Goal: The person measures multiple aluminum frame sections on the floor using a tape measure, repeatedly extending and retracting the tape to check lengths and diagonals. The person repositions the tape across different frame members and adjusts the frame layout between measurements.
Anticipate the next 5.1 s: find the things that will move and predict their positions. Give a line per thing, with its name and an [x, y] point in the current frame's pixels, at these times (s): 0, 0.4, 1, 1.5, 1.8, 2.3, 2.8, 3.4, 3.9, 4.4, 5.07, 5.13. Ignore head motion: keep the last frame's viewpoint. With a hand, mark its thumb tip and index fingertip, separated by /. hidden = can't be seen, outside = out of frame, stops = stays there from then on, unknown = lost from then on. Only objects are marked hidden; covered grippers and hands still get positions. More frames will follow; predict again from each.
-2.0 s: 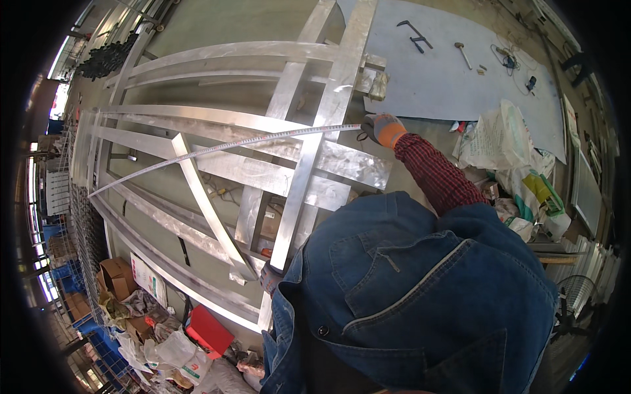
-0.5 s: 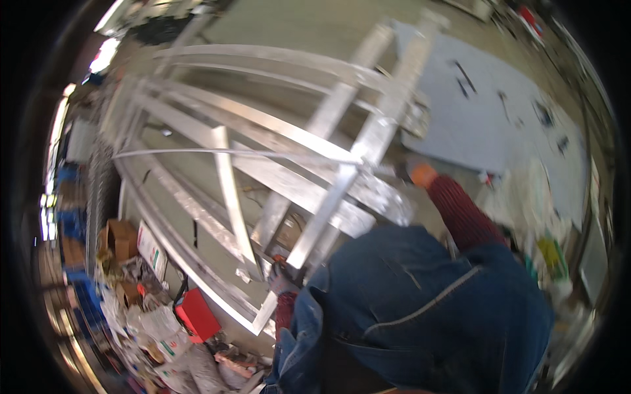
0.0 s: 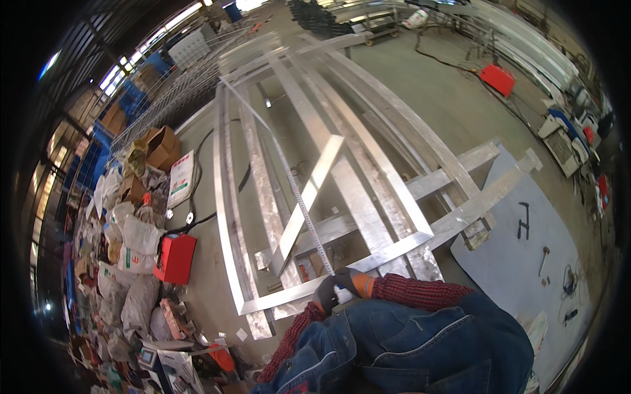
tape measure: [341, 294] [295, 322] [260, 349] [245, 356] [243, 357] [247, 351] [248, 344] [243, 344] [241, 343] [238, 342] stops
left hand: [347, 297]/[340, 276] [294, 316]/[293, 306] [254, 342]/[261, 339] [251, 359]/[252, 356] [253, 361]/[254, 359] [254, 355]/[256, 351] [250, 345]/[255, 344] [243, 336]/[247, 338] [243, 339]/[246, 341] [241, 337]/[244, 338] [236, 339]/[239, 341] [236, 340]/[239, 341]
right hand: [335, 282]/[333, 281] [275, 275]/[279, 280] [228, 257]/[227, 259] [220, 252]/[220, 253] [218, 251]/[221, 249] [227, 242]/[229, 240] [248, 232]/[249, 231] [249, 224]/[250, 222] [247, 228]/[249, 226] [246, 227]/[248, 225] [241, 231]/[243, 231] [241, 233]/[243, 232]

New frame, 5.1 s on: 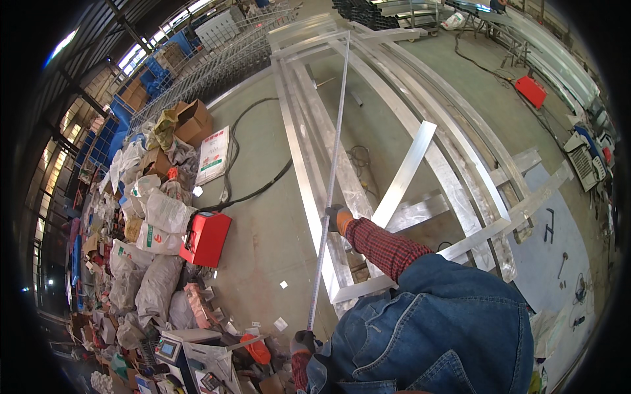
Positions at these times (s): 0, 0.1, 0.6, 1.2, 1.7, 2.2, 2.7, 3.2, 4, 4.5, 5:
tape measure: [311, 337] [310, 337] [307, 337] [317, 336] [328, 334] [330, 332] [328, 331] [334, 326] [343, 324] [321, 336] [286, 363]
left hand: [310, 332]/[310, 334] [310, 333]/[310, 334] [306, 333]/[307, 335] [316, 334]/[315, 335] [329, 331]/[327, 332] [329, 328]/[328, 330] [328, 329]/[328, 330] [330, 326]/[329, 328] [347, 323]/[348, 324] [329, 331]/[329, 328] [287, 363]/[290, 361]
right hand: [326, 208]/[326, 208] [326, 210]/[325, 210] [323, 210]/[322, 211] [339, 221]/[336, 223] [345, 250]/[345, 252] [344, 254]/[344, 257] [343, 258]/[343, 262] [346, 267]/[347, 270] [339, 171]/[335, 178] [309, 235]/[301, 234] [276, 291]/[278, 295]

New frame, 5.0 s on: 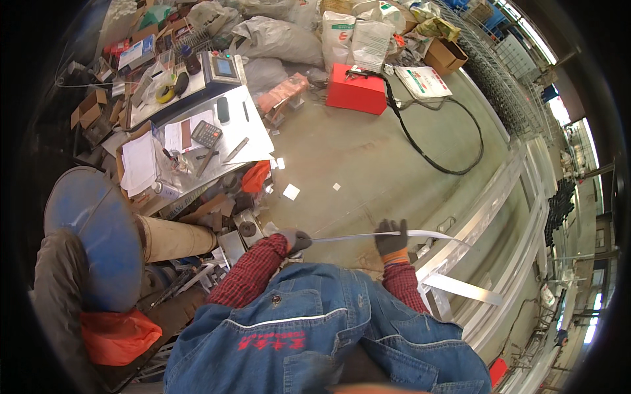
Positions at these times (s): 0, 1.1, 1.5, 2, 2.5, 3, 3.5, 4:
tape measure: [307, 242] [266, 181] [245, 162] hidden hidden hidden hidden hidden
left hand: [311, 245]/[306, 243] [264, 163]/[260, 172] [244, 144]/[238, 155] [239, 132]/[235, 137] [365, 79]/[365, 85] [392, 91]/[384, 90] [457, 172]/[445, 177] [455, 202]/[445, 213]
right hand: [401, 221]/[393, 220] [357, 165]/[356, 169] [368, 172]/[369, 176] [353, 134]/[353, 140] [371, 69]/[365, 68] [405, 96]/[402, 95] [459, 164]/[450, 169] [444, 216]/[436, 223]

